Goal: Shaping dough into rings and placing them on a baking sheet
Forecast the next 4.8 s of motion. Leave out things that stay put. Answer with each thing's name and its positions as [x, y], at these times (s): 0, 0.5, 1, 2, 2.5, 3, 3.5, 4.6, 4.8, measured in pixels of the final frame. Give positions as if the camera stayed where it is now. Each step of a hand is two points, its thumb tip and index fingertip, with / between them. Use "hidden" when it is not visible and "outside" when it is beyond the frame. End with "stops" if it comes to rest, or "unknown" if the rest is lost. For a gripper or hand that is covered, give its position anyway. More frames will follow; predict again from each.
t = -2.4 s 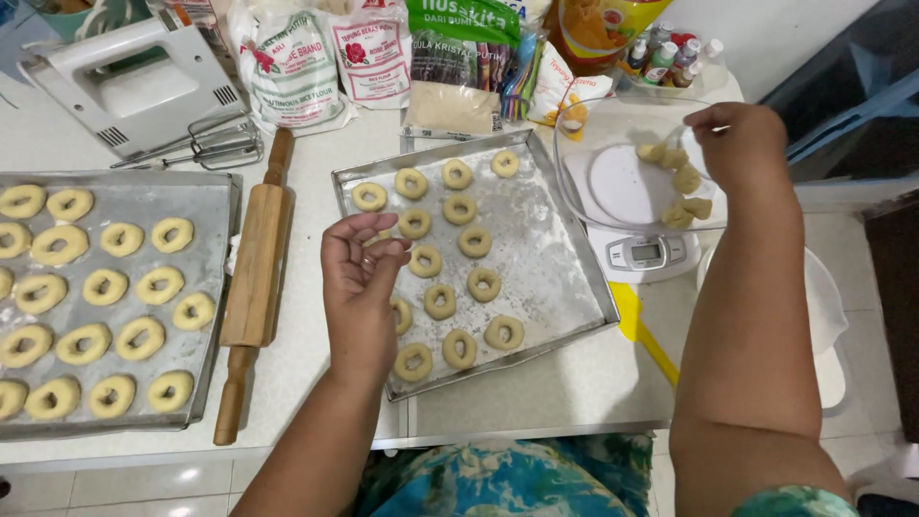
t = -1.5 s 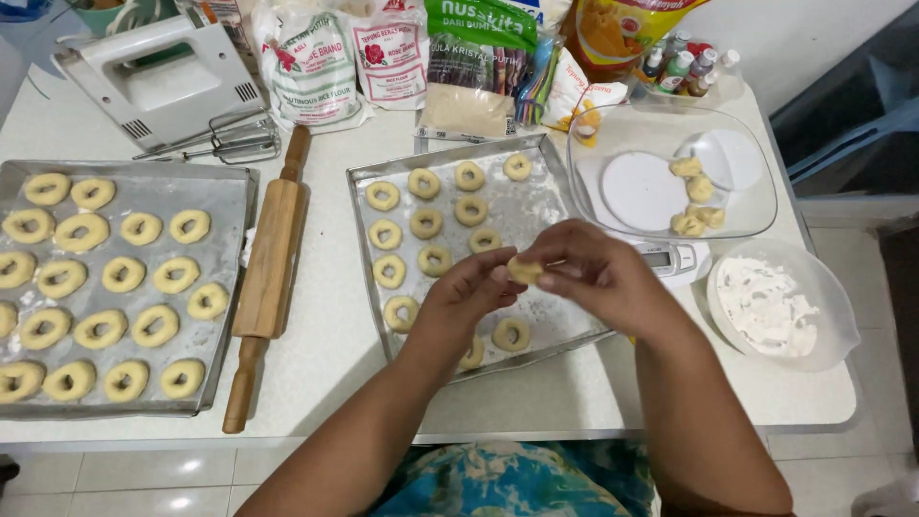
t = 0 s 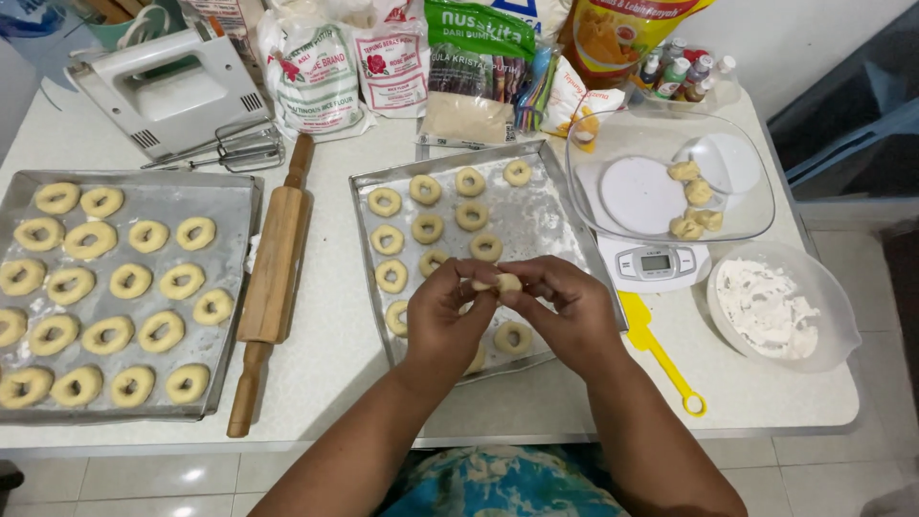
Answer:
dough piece shaped into a ring: [507, 284] [491, 281] [499, 281] [486, 276] [487, 276] [503, 280] [488, 281] [502, 283] [504, 277]
left hand: [492, 287]/[493, 282] [489, 282]/[491, 266] [496, 291]/[487, 274] [484, 287]/[478, 269] [488, 283]/[490, 261] [497, 291]/[497, 273] [482, 290]/[486, 274] [473, 293]/[501, 257] [469, 292]/[483, 250]
right hand: [505, 295]/[504, 265] [508, 292]/[499, 283] [511, 281]/[507, 269] [499, 290]/[493, 279] [498, 297]/[477, 279] [524, 278]/[509, 281] [497, 300]/[488, 287] [527, 278]/[513, 271] [521, 276]/[502, 277]

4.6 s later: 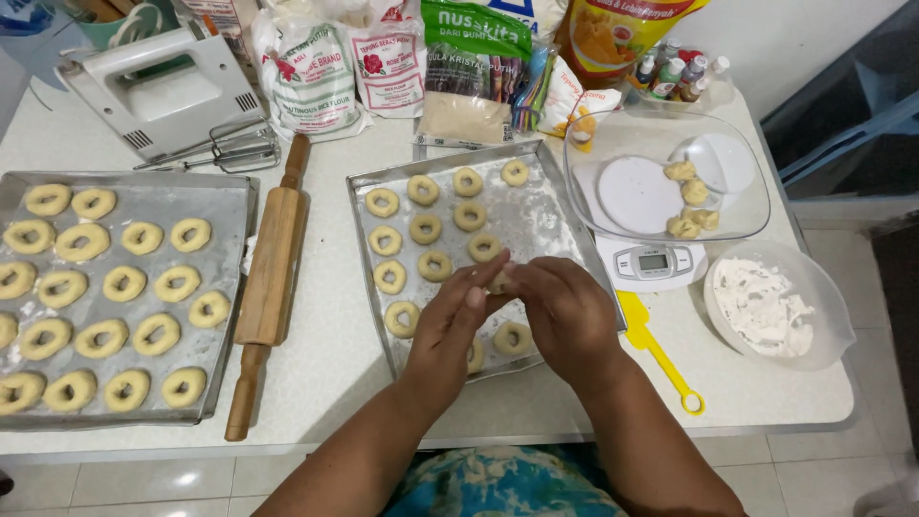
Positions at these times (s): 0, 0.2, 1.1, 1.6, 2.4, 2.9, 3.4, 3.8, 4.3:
left hand: [474, 291]/[501, 255] [470, 290]/[484, 248] [488, 280]/[499, 261] [502, 289]/[516, 265] [496, 285]/[510, 273] [501, 290]/[499, 259] [502, 290]/[504, 270] [505, 288]/[484, 253] [524, 295]/[516, 275]
right hand: [527, 276]/[514, 269] [521, 274]/[503, 275] [529, 274]/[507, 265] [517, 286]/[508, 286] [516, 296]/[510, 272] [539, 280]/[521, 264] [516, 292]/[519, 283] [520, 293]/[516, 254] [530, 265]/[517, 267]

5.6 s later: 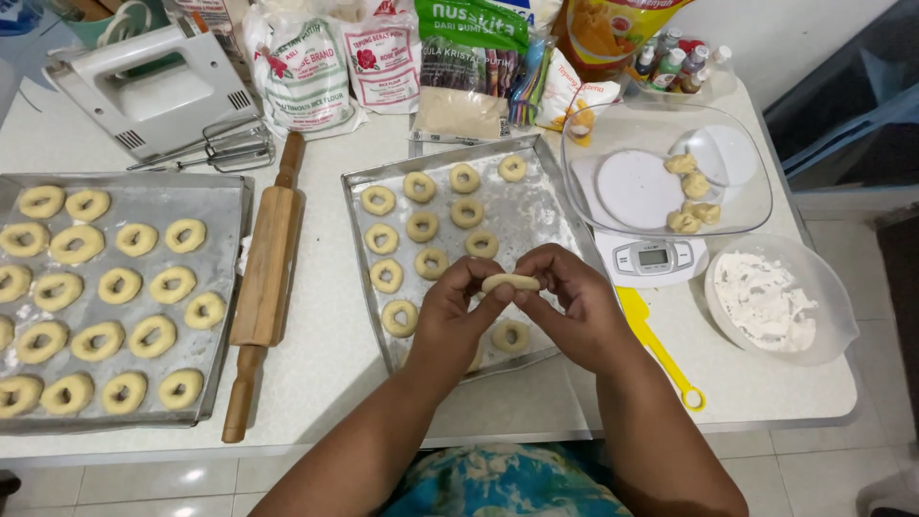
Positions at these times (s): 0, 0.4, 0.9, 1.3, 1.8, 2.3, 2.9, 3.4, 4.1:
dough piece shaped into a ring: [510, 283] [512, 284] [503, 276] [513, 280] [506, 283] [502, 266] [506, 262] [506, 267] [498, 261]
left hand: [508, 287]/[503, 285] [520, 287]/[516, 286] [491, 269]/[498, 286] [525, 287]/[520, 271] [497, 280]/[502, 301] [499, 271]/[497, 283] [494, 263]/[498, 279] [512, 274]/[505, 260] [497, 261]/[498, 273]
right hand: [513, 290]/[515, 278] [521, 292]/[523, 239] [514, 285]/[513, 279] [520, 287]/[518, 286] [522, 290]/[514, 282] [512, 280]/[512, 269] [512, 266]/[500, 267] [507, 269]/[510, 287] [505, 262]/[513, 282]

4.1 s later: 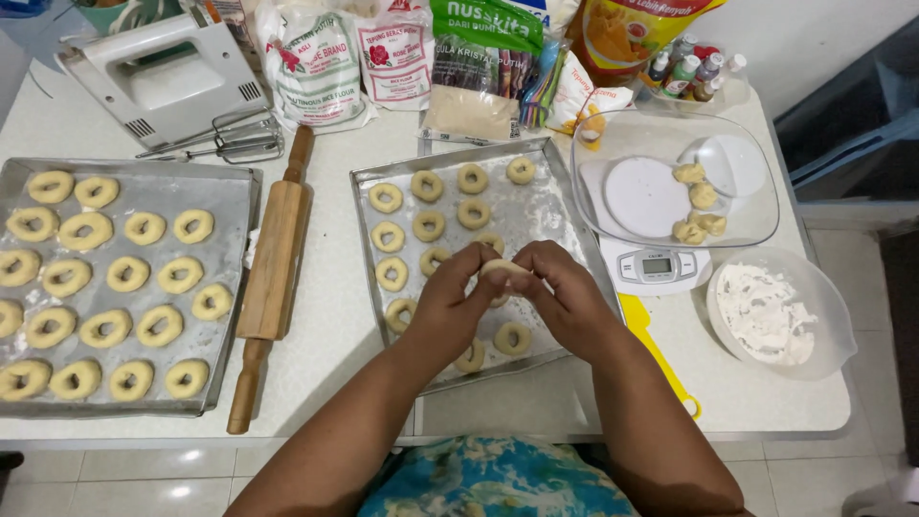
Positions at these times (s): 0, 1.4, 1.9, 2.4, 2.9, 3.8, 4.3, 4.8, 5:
left hand: [503, 269]/[503, 281] [505, 272]/[517, 268] [493, 254]/[505, 260] [488, 259]/[504, 268] [504, 264]/[506, 270] [502, 265]/[505, 261] [504, 275]/[493, 254] [495, 272]/[494, 259] [509, 286]/[501, 265]
right hand: [511, 270]/[518, 290] [531, 254]/[515, 242] [504, 270]/[506, 261] [509, 270]/[507, 251] [518, 280]/[522, 245] [508, 296]/[514, 230] [512, 273]/[509, 258] [506, 289]/[504, 274] [518, 270]/[512, 270]

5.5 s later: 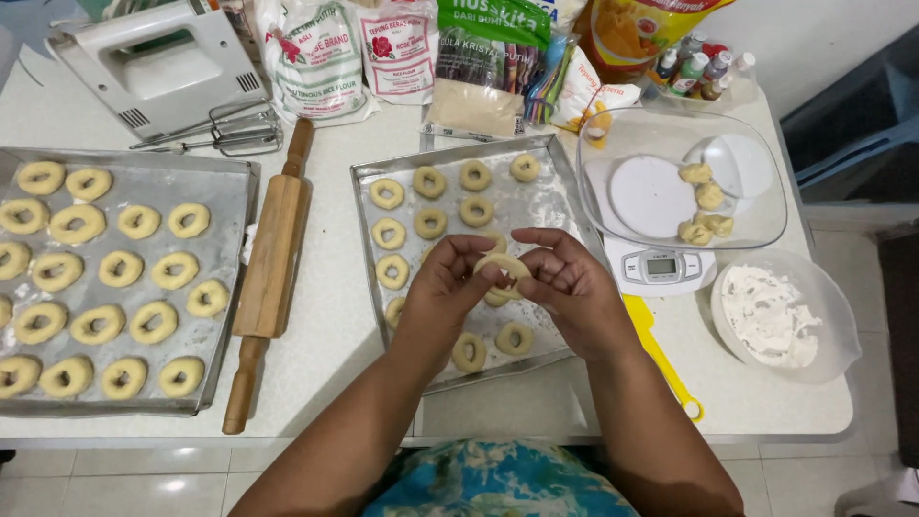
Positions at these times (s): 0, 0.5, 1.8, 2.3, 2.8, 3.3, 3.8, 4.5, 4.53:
dough piece shaped into a ring: [501, 270] [509, 277] [526, 278] [526, 195] [541, 206] [532, 204] stops
left hand: [495, 267]/[494, 246] [505, 283]/[501, 261] [523, 274]/[527, 262] [532, 207]/[531, 195] [548, 191]/[547, 193] [488, 169]/[507, 167] [466, 200]/[471, 196] [396, 183]/[406, 167] [392, 189]/[399, 173]
right hand: [517, 284]/[517, 232] [517, 275]/[504, 268] [528, 281]/[529, 248] [602, 248]/[611, 223] [615, 248]/[623, 228] [639, 245]/[646, 226] [633, 249]/[641, 231] [510, 248]/[506, 231] [507, 246]/[504, 232]

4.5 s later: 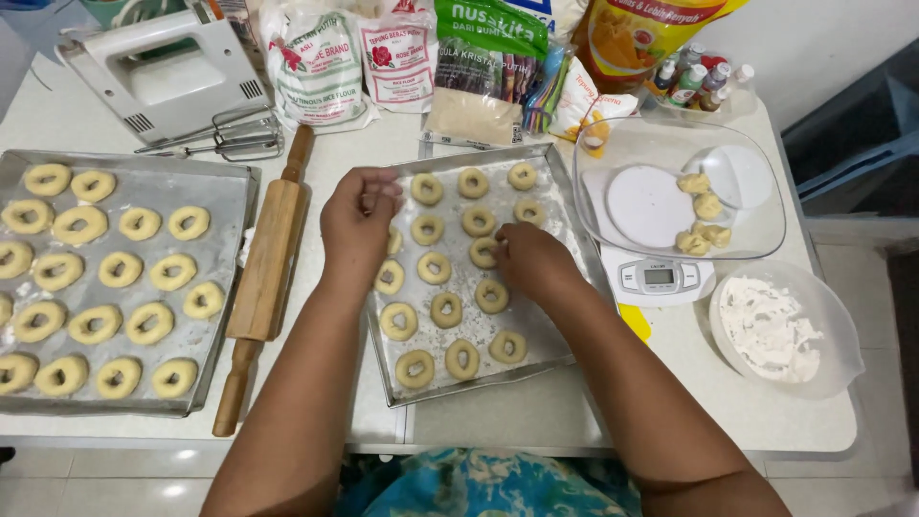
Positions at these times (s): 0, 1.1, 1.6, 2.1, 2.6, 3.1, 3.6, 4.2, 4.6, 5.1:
small dough ball: [694, 184] [694, 184] [694, 184] [694, 184] [694, 184] [691, 182] [694, 145] [497, 220] [476, 219] [482, 218]
left hand: [387, 196]/[395, 180] [371, 240]/[373, 229] [371, 237]/[373, 226] [376, 242]/[379, 230] [378, 243]/[382, 232] [377, 242]/[383, 232] [372, 235]/[377, 227] [502, 225]/[503, 203] [471, 218]/[472, 212] [483, 217]/[484, 201]
right hand: [502, 255]/[501, 241] [506, 296]/[513, 288] [513, 301]/[519, 291] [521, 341]/[518, 329] [524, 341]/[519, 328] [693, 187]/[710, 168] [684, 152]/[709, 124] [500, 219]/[506, 202] [489, 235]/[487, 209] [500, 231]/[517, 199]

